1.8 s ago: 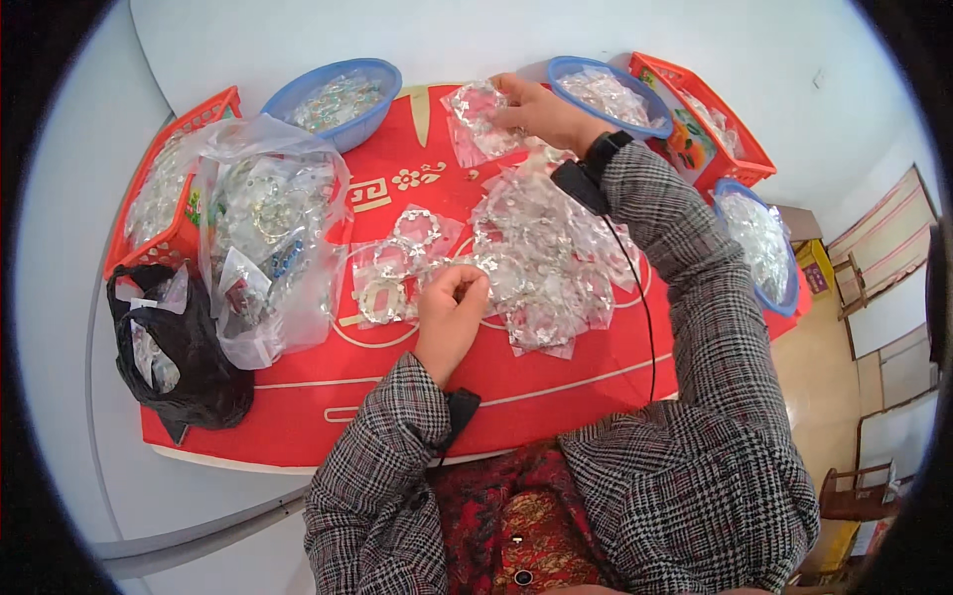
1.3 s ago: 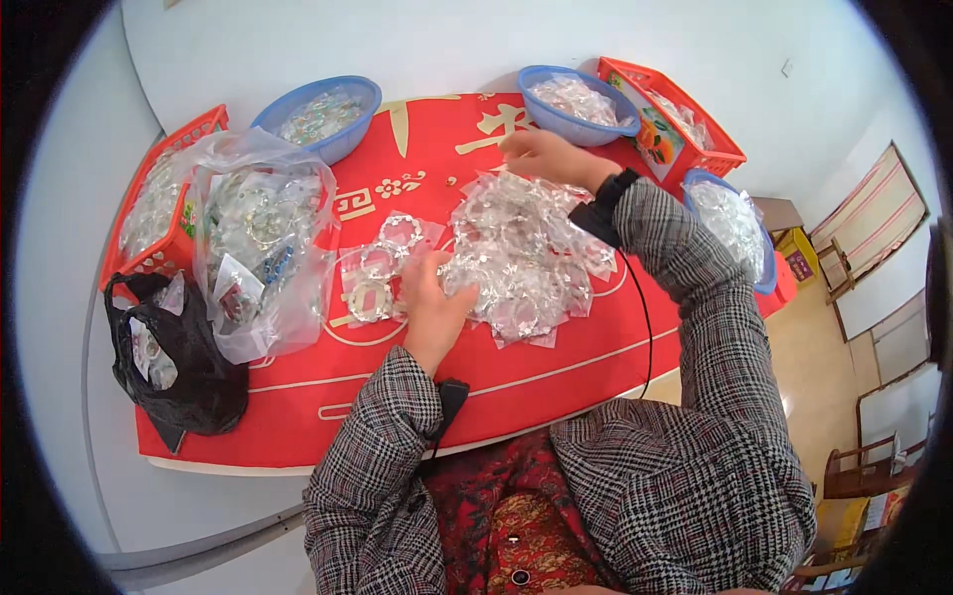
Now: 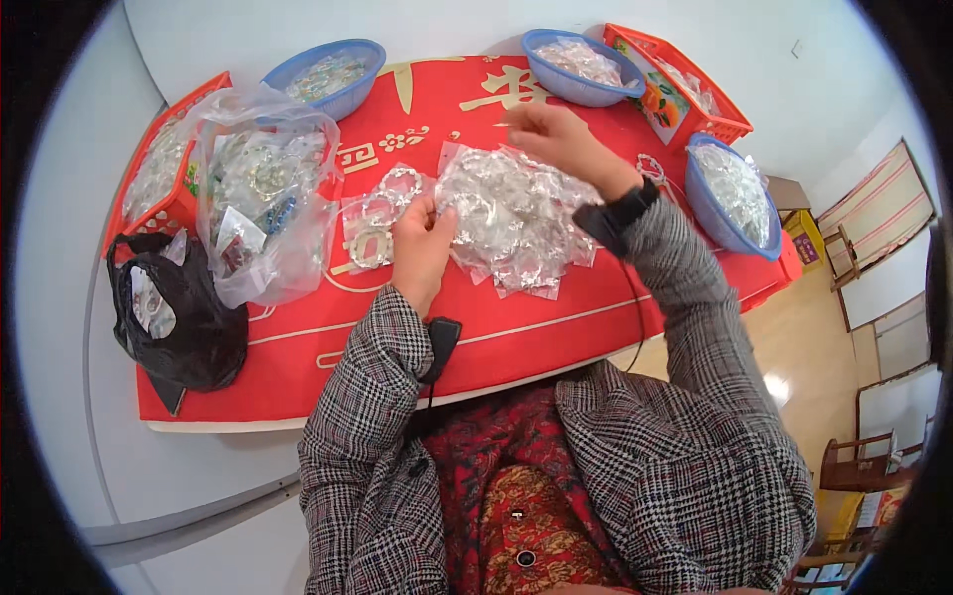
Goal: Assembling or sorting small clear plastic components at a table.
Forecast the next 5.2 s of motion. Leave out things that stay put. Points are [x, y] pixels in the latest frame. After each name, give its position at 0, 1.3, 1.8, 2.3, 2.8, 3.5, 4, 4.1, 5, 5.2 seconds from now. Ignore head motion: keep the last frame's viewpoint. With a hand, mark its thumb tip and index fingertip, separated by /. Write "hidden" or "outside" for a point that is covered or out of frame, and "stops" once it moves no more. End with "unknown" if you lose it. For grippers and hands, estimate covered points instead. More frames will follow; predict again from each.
bracelet in a clear plastic bag: [471, 213] [480, 217] [497, 226] [500, 245] [523, 241] [497, 233] stops
left hand: [456, 213]/[457, 203] [455, 217]/[459, 209] [477, 227]/[477, 220] [489, 240]/[490, 240] [512, 219]/[516, 233] [467, 201]/[479, 226] [457, 196]/[472, 231] [454, 196]/[471, 230] [459, 197]/[473, 218] [460, 197]/[472, 213]
right hand: [509, 142]/[500, 126] [513, 221]/[508, 222] [521, 192]/[517, 206] [498, 215]/[517, 241] [527, 175]/[520, 203] [503, 197]/[500, 216] [511, 199]/[506, 219] [510, 197]/[505, 217] [509, 192]/[516, 219] [511, 188]/[512, 213]

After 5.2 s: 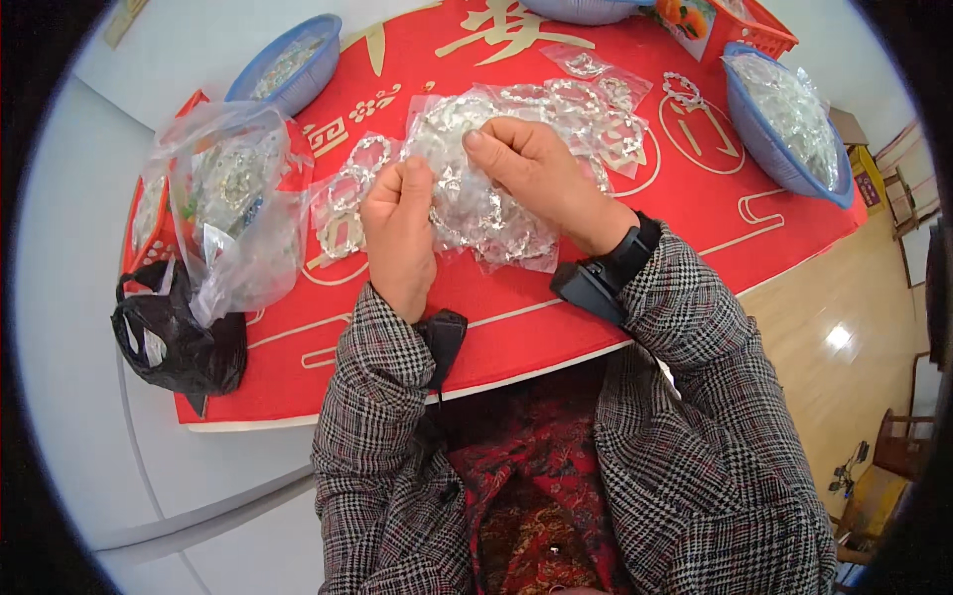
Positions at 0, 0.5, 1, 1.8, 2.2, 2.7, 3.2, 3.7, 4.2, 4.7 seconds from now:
bracelet in a clear plastic bag: [463, 202] [457, 202] [455, 186] [469, 185] [456, 192] [458, 184] [812, 80] hidden hidden hidden
left hand: [411, 162]/[432, 178] [398, 162]/[421, 167] [408, 160]/[414, 159] [438, 170]/[444, 166] [419, 177]/[425, 187] [410, 171]/[418, 180] [347, 178]/[361, 193] [358, 187]/[369, 196] [375, 166]/[387, 175] [381, 170]/[391, 178]
right hand: [467, 138]/[481, 168] [476, 138]/[480, 142] [475, 167]/[464, 135] [477, 140]/[471, 149] [471, 148]/[473, 148] [467, 148]/[471, 155] [830, 65]/[826, 76] [803, 64]/[793, 45] [468, 476]/[464, 462] [475, 438]/[457, 434]

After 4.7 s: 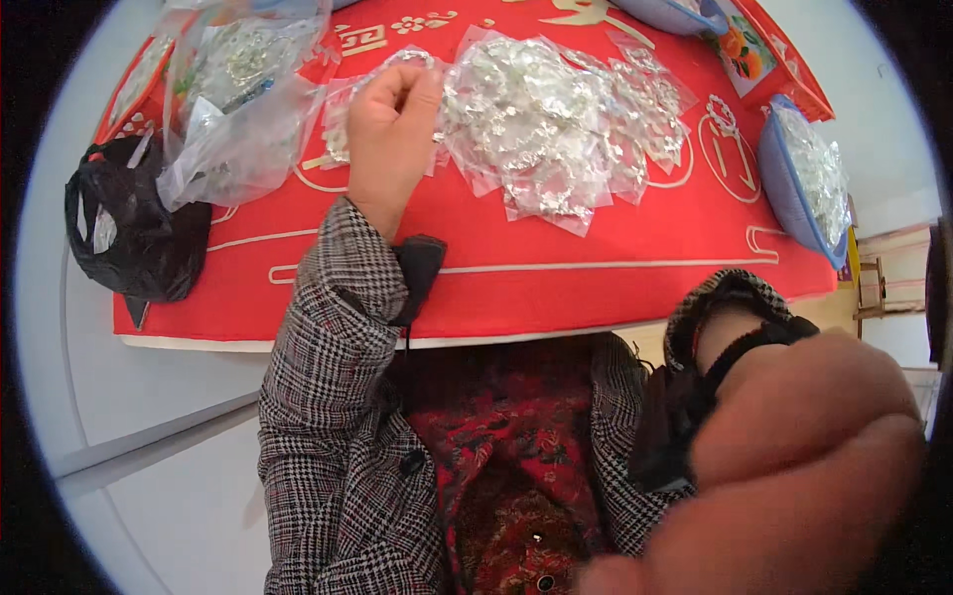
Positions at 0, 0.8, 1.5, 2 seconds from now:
left hand: [428, 74]/[432, 87] [427, 75]/[434, 87] [506, 163]/[495, 151] [504, 156]/[497, 103]
right hand: [648, 372]/[609, 369] [737, 239]/[716, 234] [623, 73]/[609, 66] [592, 97]/[584, 89]

